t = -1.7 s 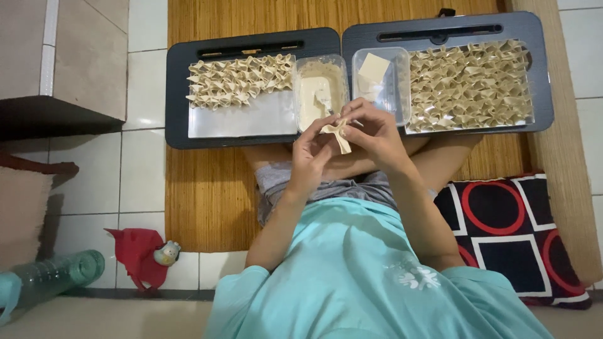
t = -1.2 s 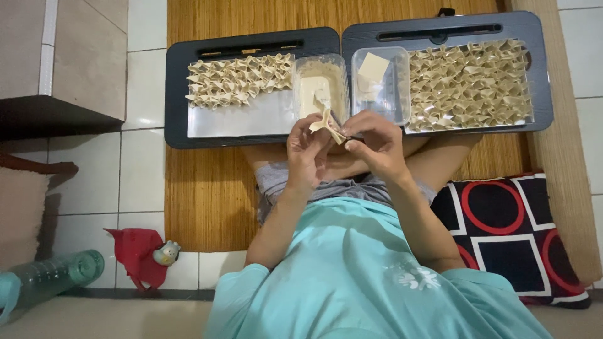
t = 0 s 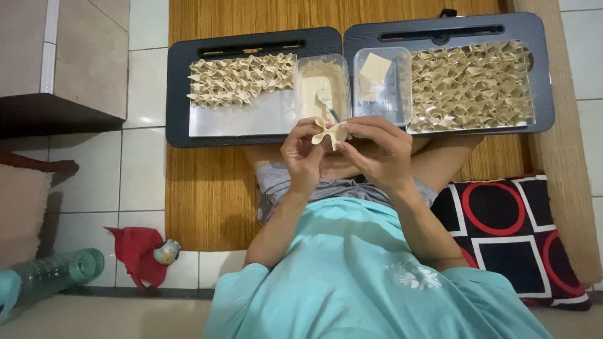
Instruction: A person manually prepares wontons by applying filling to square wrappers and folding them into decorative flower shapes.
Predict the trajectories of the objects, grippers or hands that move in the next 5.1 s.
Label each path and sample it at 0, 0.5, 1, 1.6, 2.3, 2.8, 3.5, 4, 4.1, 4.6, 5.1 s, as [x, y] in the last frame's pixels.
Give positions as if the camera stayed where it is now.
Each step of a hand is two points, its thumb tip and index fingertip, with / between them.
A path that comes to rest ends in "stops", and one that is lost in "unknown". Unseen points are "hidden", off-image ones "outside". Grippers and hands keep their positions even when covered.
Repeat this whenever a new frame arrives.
flower-shaped folded wonton: [329, 133] [324, 131] [333, 142] [339, 144] [349, 147] [334, 135] [348, 144] [344, 140] [337, 135] [349, 138] [349, 139]
left hand: [334, 135]/[323, 133] [329, 131]/[317, 134] [334, 145]/[326, 144] [336, 156]/[334, 147] [342, 148]/[317, 140] [330, 141]/[300, 137] [344, 145]/[313, 129] [340, 140]/[301, 127] [332, 136]/[293, 128] [340, 141]/[311, 123] [346, 143]/[320, 130]
right hand: [335, 140]/[343, 126] [339, 141]/[342, 134] [336, 151]/[342, 139] [340, 147]/[346, 140] [347, 148]/[350, 139] [342, 144]/[350, 129] [345, 144]/[348, 139] [345, 141]/[350, 123] [345, 144]/[358, 122] [348, 136]/[352, 132] [348, 138]/[352, 133]

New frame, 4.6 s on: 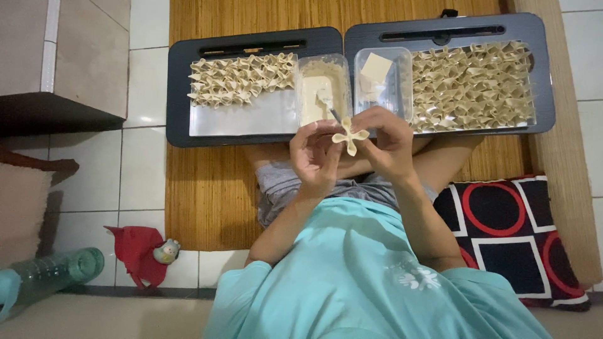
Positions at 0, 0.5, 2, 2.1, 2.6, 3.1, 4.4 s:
flower-shaped folded wonton: [350, 137] [350, 138] [336, 129] [341, 130] [344, 138] [342, 137] [248, 100]
left hand: [341, 140]/[312, 122] [346, 142]/[320, 129] [331, 135]/[297, 131] [333, 138]/[305, 133] [338, 141]/[301, 122] [340, 139]/[302, 123] [247, 107]/[235, 88]
right hand: [348, 135]/[353, 131] [349, 137]/[353, 132] [342, 146]/[354, 127] [338, 150]/[348, 132] [346, 134]/[349, 125] [343, 132]/[344, 125] [335, 140]/[330, 129]

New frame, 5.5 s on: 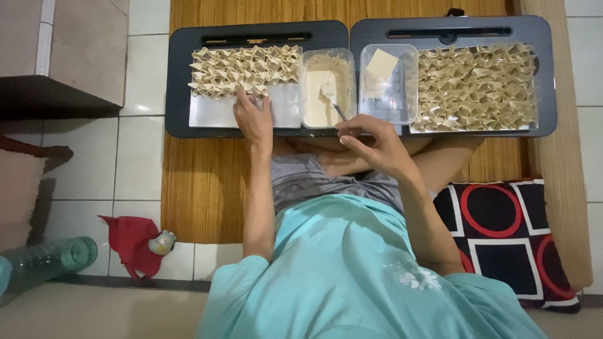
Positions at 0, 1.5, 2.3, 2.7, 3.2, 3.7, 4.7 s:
flat square wonton wrapper: [382, 64] [382, 64] [382, 69] [384, 71] [391, 71] [405, 69] [341, 107]
left hand: [269, 100]/[244, 88] [276, 98]/[263, 97] [319, 109]/[315, 100] [321, 110]/[315, 99] [319, 110]/[314, 99] [315, 108]/[310, 97] [333, 113]/[328, 102]
right hand: [340, 140]/[334, 127] [378, 88]/[380, 74] [377, 80]/[386, 66] [370, 87]/[384, 79] [388, 74]/[394, 66] [412, 69]/[415, 50] [346, 111]/[350, 95]

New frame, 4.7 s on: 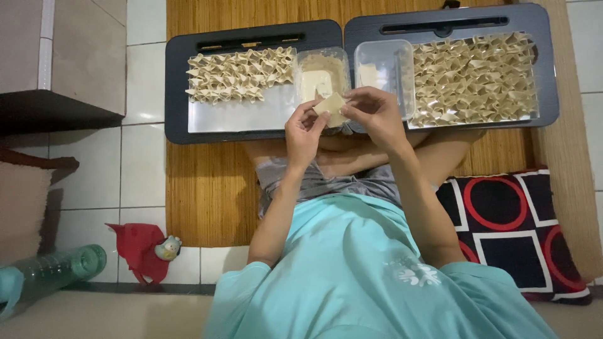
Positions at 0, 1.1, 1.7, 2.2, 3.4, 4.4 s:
flower-shaped folded wonton: [253, 94] [253, 94] [253, 94] [254, 94] [253, 95] [285, 93]
flat square wonton wrapper: [332, 107] [343, 102] [381, 81] [402, 84] [383, 87] [380, 84]
left hand: [327, 113]/[321, 102] [274, 118]/[270, 111] [249, 97]/[246, 82] [254, 92]/[252, 93] [253, 97]/[253, 99] [288, 93]/[269, 79]
right hand: [339, 110]/[342, 94] [352, 98]/[356, 89] [387, 78]/[391, 70] [396, 75]/[400, 70] [365, 86]/[365, 82] [326, 112]/[327, 99]

